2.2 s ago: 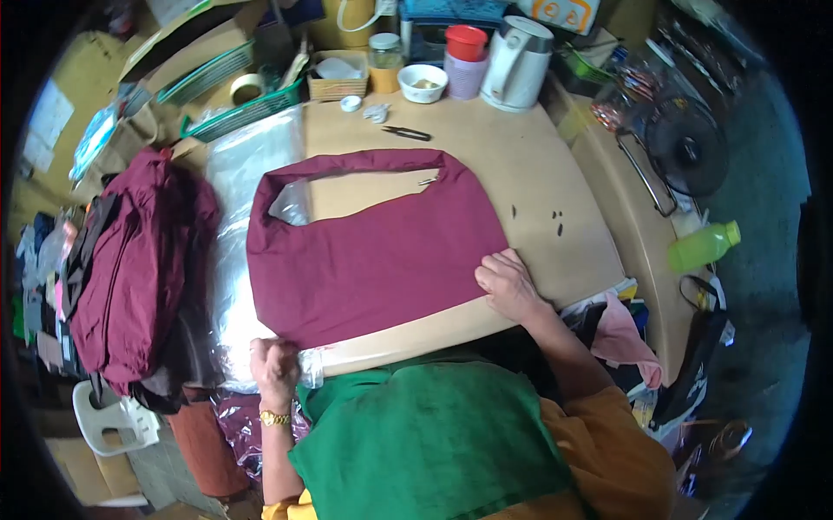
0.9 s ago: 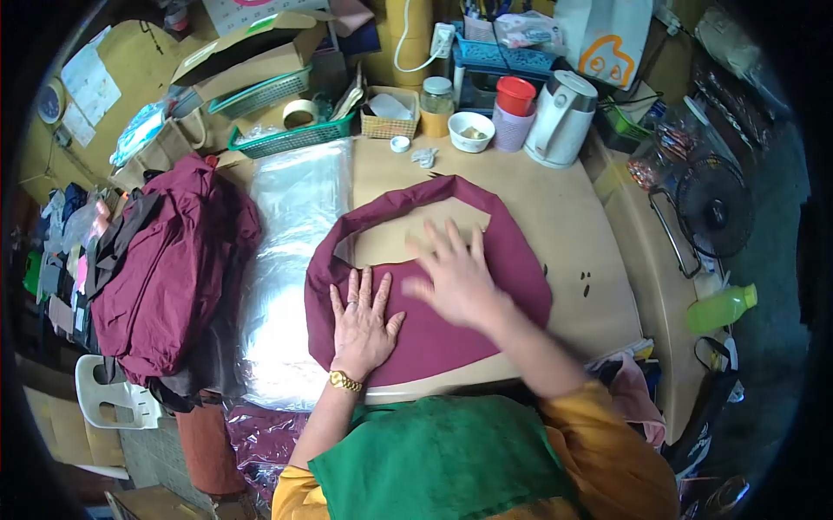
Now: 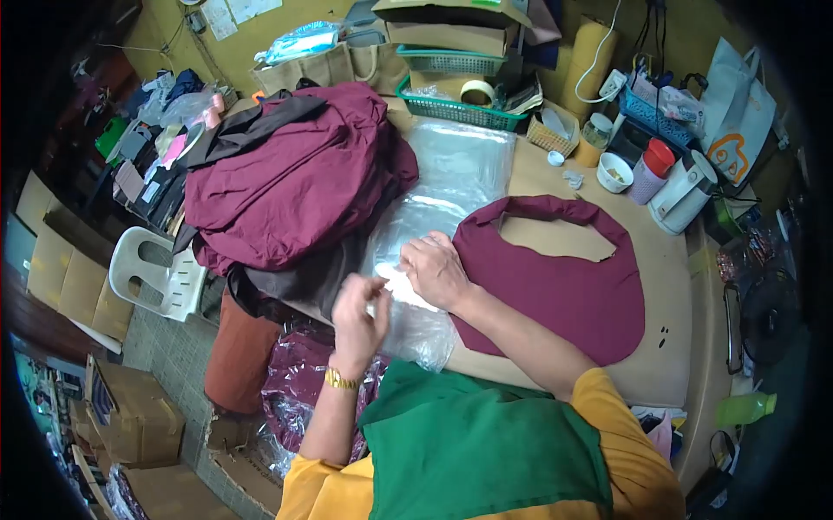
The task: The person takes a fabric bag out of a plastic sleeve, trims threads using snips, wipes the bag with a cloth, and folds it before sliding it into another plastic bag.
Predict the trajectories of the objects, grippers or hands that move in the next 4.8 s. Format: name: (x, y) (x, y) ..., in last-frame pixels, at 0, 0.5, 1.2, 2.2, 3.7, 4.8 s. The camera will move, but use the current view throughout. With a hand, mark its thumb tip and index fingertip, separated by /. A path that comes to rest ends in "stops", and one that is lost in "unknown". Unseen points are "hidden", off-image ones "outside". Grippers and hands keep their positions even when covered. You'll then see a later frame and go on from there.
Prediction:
clear plastic bag: (423, 253) (432, 245) (429, 240) (435, 240) (421, 250) (386, 344)
left hand: (386, 295)/(383, 289) (424, 276)/(422, 242) (410, 283)/(421, 254) (388, 248)/(391, 224) (365, 277)/(347, 271) (525, 338)/(524, 328)
right hand: (402, 274)/(408, 262) (381, 285)/(378, 265) (423, 362)/(420, 357) (401, 281)/(397, 236) (389, 277)/(373, 264) (508, 291)/(489, 308)

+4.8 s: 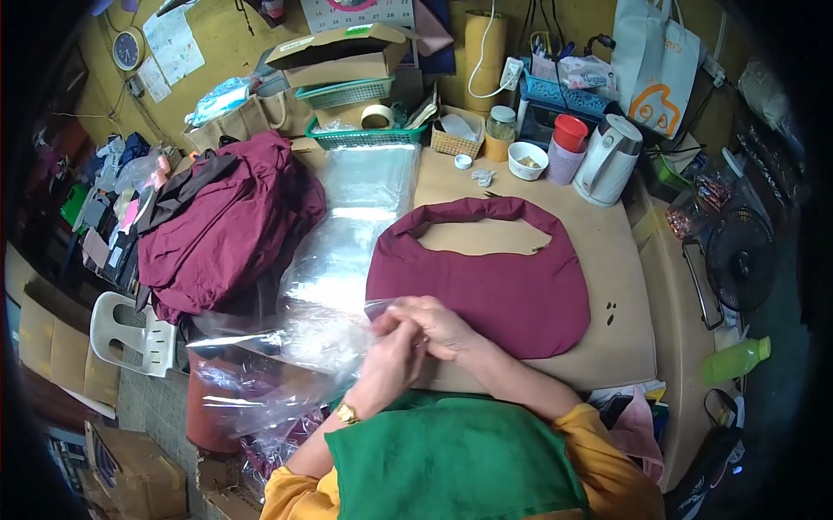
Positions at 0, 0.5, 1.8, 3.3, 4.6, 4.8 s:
clear plastic bag: (293, 364) (392, 346) (426, 349) (418, 333) (417, 305) (458, 323)
left hand: (423, 344)/(418, 335) (464, 318)/(449, 292) (455, 312)/(447, 310) (336, 286)/(345, 297) (338, 303)/(351, 307) (324, 332)/(347, 308)
right hand: (393, 302)/(381, 320) (480, 312)/(488, 293) (517, 287)/(517, 295) (523, 348)/(519, 344) (533, 316)/(523, 332) (582, 298)/(565, 315)

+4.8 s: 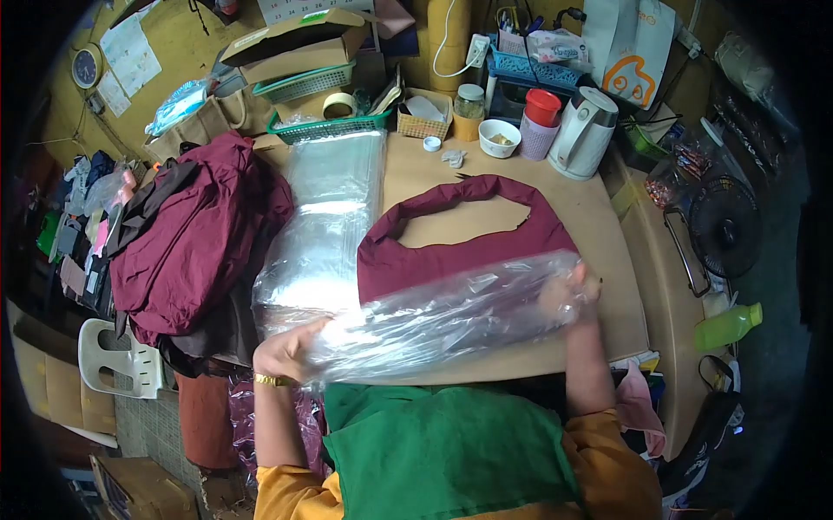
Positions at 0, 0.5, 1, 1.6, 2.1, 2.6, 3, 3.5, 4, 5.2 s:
maroon fabric shoulder bag: (471, 268) (467, 276) (467, 266) (476, 263) (454, 311) (520, 243) (495, 249) (423, 252) (466, 243) (464, 279)
clear plastic bag: (442, 316) (353, 245) (349, 229) (364, 243) (309, 273) (324, 203) (352, 233) (388, 216) (425, 240) (473, 273)
left hand: (302, 340)/(324, 311) (368, 290)/(358, 262) (454, 287)/(426, 247) (457, 347)/(447, 297) (258, 327)/(259, 311) (365, 260)/(357, 213) (371, 218)/(377, 210) (403, 295)/(395, 238) (416, 323)/(413, 261) (472, 374)/(458, 321)
right hand: (570, 278)/(553, 297) (490, 303)/(500, 264) (492, 300)/(495, 274) (481, 256)/(473, 253) (456, 279)/(438, 258) (582, 247)/(582, 231) (545, 264)/(549, 239) (455, 235)/(454, 219) (476, 220)/(469, 199) (427, 289)/(429, 241)

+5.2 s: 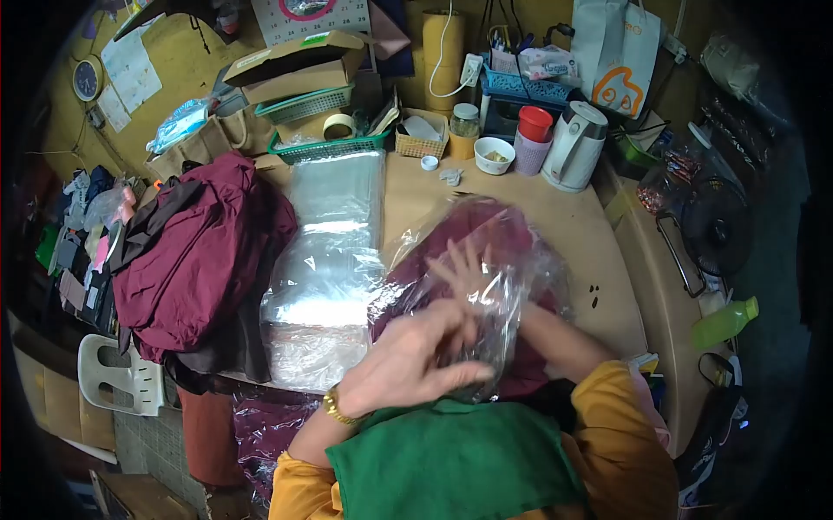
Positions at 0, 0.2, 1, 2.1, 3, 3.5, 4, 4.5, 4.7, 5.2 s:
maroon fabric shoulder bag: (466, 292) (463, 301) (485, 287) (475, 282) (466, 295) (471, 293) (371, 247) (428, 290) (425, 293) (416, 284)
clear plastic bag: (475, 286) (476, 308) (480, 300) (486, 291) (483, 298) (485, 298) (422, 243) (453, 300) (456, 302) (439, 295)
left hand: (480, 379)/(464, 330) (521, 315)/(507, 253) (435, 398)/(460, 356) (380, 311)/(356, 278) (379, 311)/(343, 273) (412, 307)/(391, 312) (299, 301)/(310, 295) (362, 320)/(365, 302) (353, 323)/(358, 309) (289, 313)/(339, 290)
right hand: (431, 303)/(431, 257) (481, 277)/(451, 240) (435, 327)/(418, 288) (423, 289)/(424, 253) (440, 242)/(453, 207) (545, 368)/(541, 363) (588, 257)/(582, 260) (507, 335)/(501, 325) (482, 359)/(464, 333) (397, 332)/(375, 294)

